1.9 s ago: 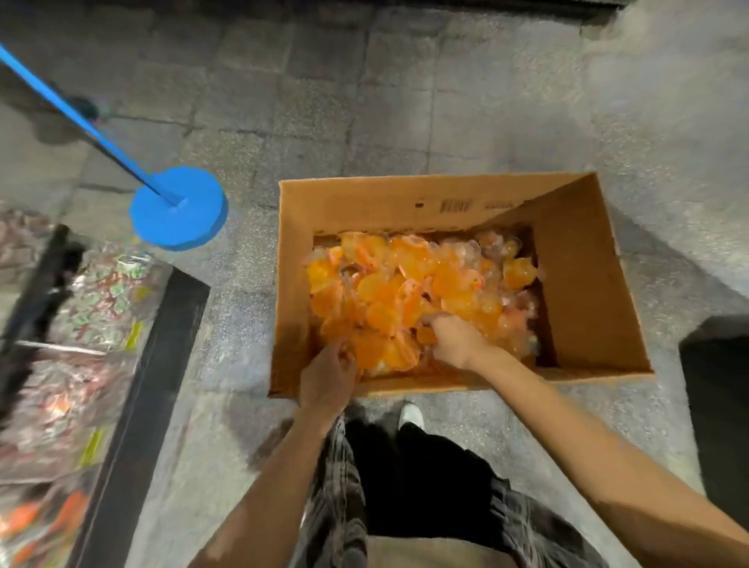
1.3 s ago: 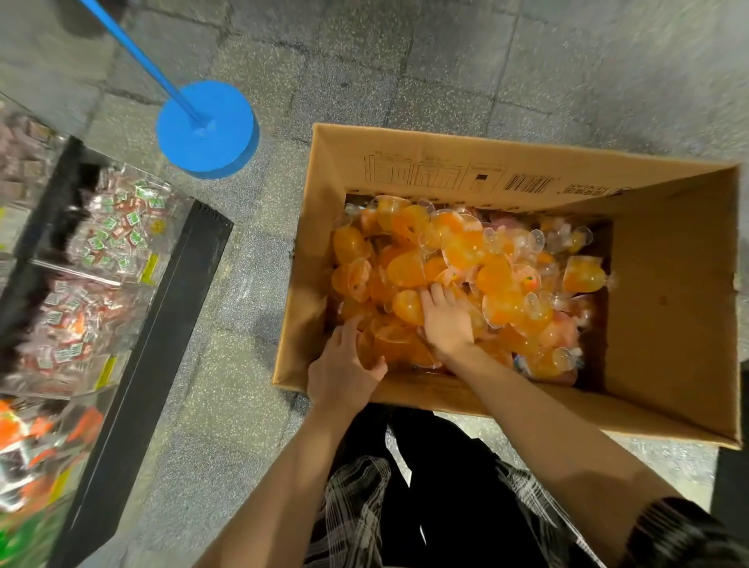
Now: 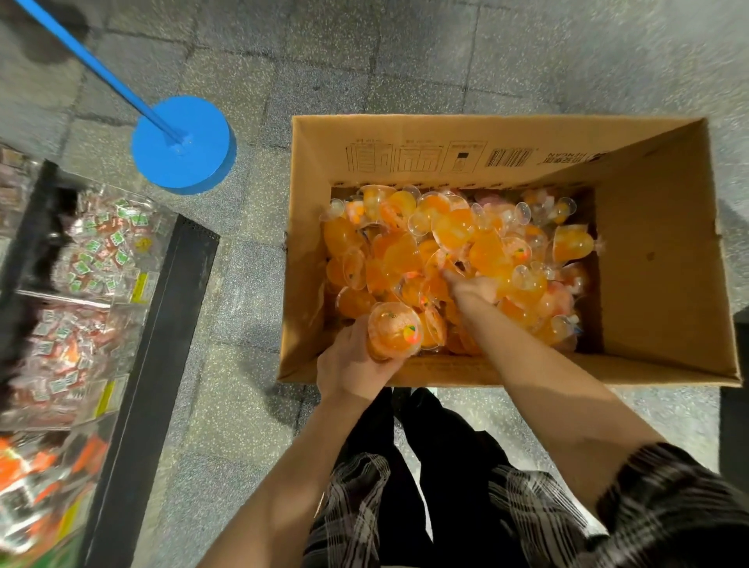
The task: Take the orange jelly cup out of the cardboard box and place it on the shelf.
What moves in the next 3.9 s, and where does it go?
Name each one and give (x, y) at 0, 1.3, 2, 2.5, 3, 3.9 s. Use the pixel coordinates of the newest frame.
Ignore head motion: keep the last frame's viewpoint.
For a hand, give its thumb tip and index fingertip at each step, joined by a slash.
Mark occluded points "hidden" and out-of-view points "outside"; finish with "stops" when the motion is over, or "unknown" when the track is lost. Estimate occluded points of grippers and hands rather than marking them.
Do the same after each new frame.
orange jelly cup: (393, 330) outside outside outside outside outside
left hand: (404, 350)/(367, 313) outside outside outside outside outside
right hand: (436, 263)/(465, 283) outside outside outside outside outside

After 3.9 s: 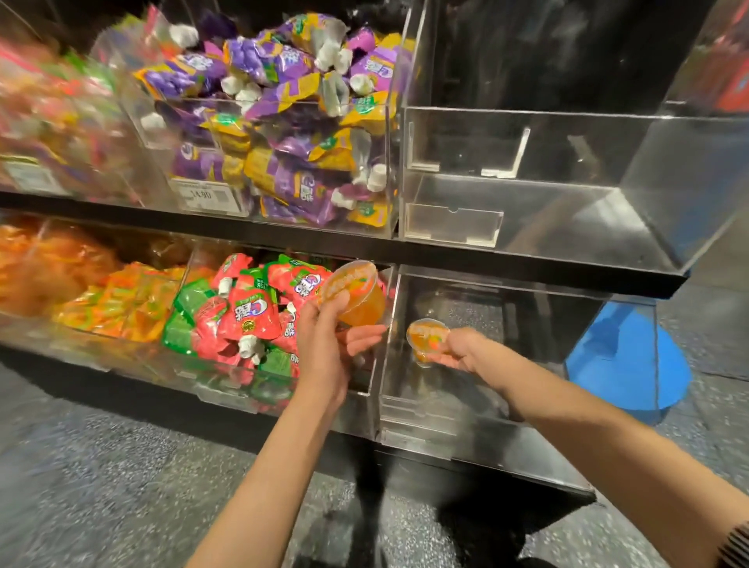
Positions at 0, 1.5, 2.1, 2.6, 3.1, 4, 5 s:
orange jelly cup: (355, 295) (505, 347) (463, 348) stops
left hand: (347, 292)/(343, 291) (441, 318)/(450, 315) (414, 301)/(426, 298) (396, 366)/(404, 349) outside unknown
right hand: (437, 352)/(436, 342) (501, 355)/(495, 354) (463, 352)/(464, 354) (464, 346)/(465, 364) (23, 135)/(26, 179) unknown

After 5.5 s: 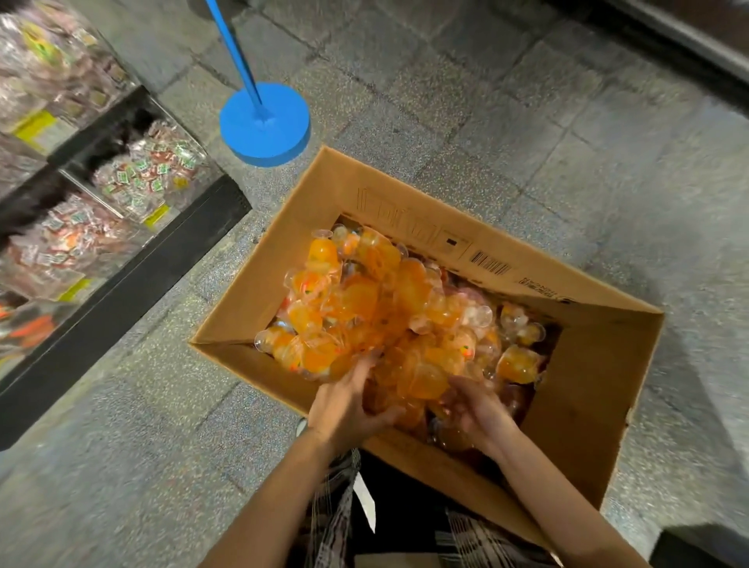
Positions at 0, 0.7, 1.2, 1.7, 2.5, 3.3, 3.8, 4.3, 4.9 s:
orange jelly cup: hidden hidden (464, 392) outside hidden outside outside outside outside
orange jelly cup: (424, 379) (378, 379) (381, 401) (543, 559) hidden outside outside outside outside
left hand: (405, 408)/(377, 343) (397, 400)/(373, 343) (404, 420)/(384, 372) outside/(573, 483) unknown
right hand: (447, 379)/(443, 378) (439, 383)/(448, 340) (432, 403)/(484, 360) outside unknown

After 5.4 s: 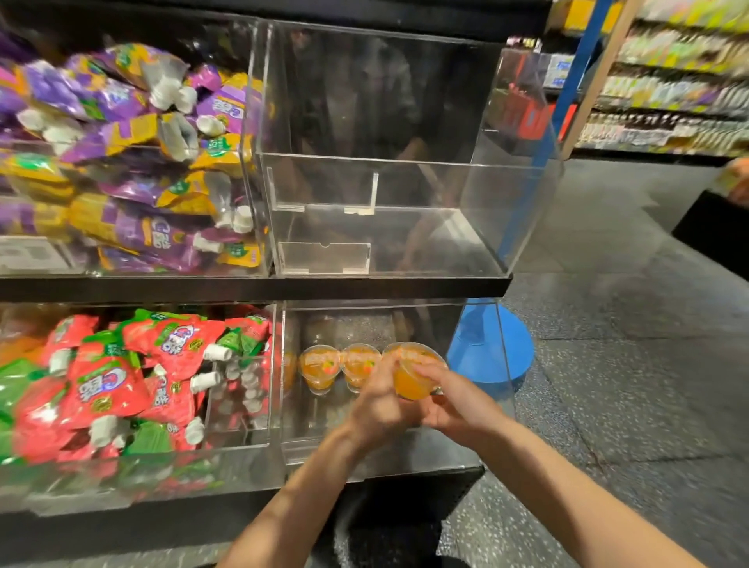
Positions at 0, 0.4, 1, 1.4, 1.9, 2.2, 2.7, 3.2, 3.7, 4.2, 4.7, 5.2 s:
orange jelly cup: (417, 372) (451, 348) (438, 360) stops
left hand: (433, 405)/(426, 372) (390, 364)/(375, 359) (351, 362)/(346, 350) (343, 378)/(346, 371) (151, 423)/(196, 402) unknown
right hand: (413, 367)/(399, 367) (434, 345)/(450, 348) (436, 369)/(432, 366) (411, 388)/(417, 396) (321, 262)/(330, 297) unknown

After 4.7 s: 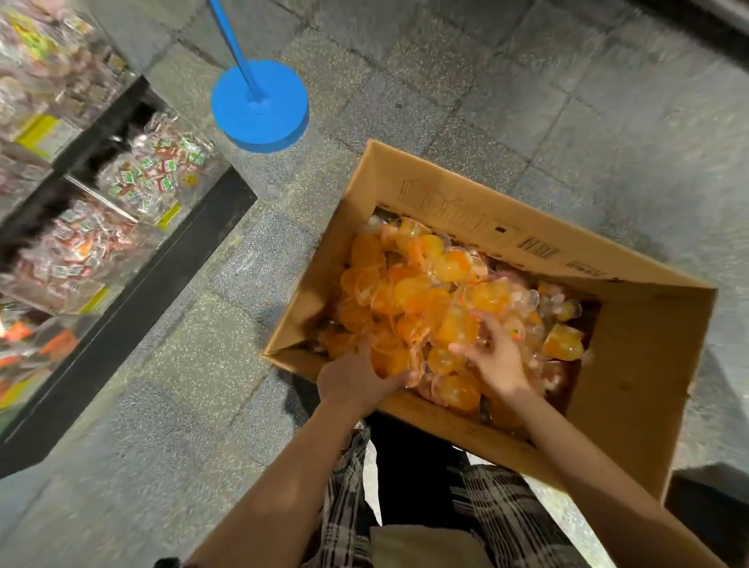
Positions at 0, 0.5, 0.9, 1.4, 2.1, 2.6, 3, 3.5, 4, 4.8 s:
orange jelly cup: hidden hidden hidden (419, 366) outside outside outside outside outside outside
orange jelly cup: (458, 328) (377, 368) (359, 339) (367, 343) outside outside outside outside outside outside
left hand: (413, 369)/(369, 321) (393, 410)/(385, 341) (382, 359)/(346, 312) (390, 373)/(357, 306) outside outside outside outside outside outside
right hand: (450, 344)/(466, 312) (389, 401)/(393, 360) (406, 396)/(426, 345) (403, 388)/(426, 350) outside outside outside outside outside outside

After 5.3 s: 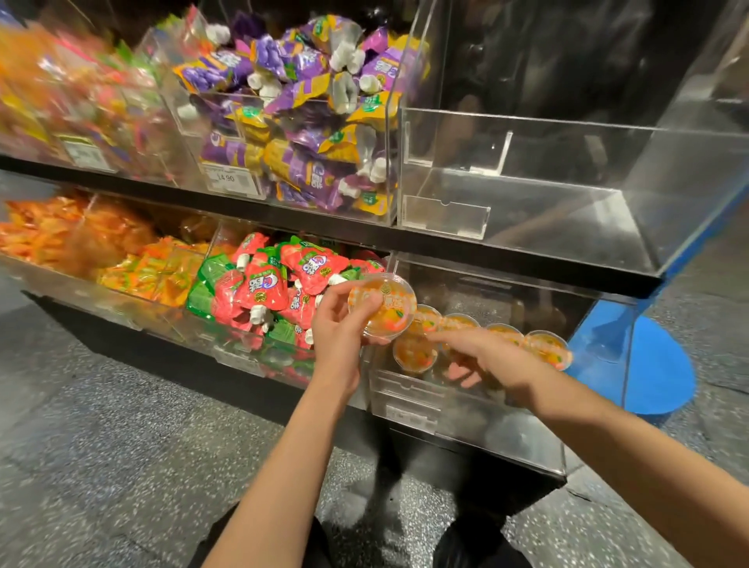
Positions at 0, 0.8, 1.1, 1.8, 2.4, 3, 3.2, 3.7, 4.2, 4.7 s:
orange jelly cup: (383, 306) (470, 363) (456, 363) (450, 336) hidden hidden hidden hidden hidden hidden
left hand: (379, 297)/(368, 285) (410, 299)/(417, 292) (388, 290)/(399, 288) (387, 313)/(390, 302) unknown
right hand: (426, 330)/(433, 349) (478, 371)/(480, 378) (465, 371)/(465, 374) (496, 339)/(484, 341) unknown

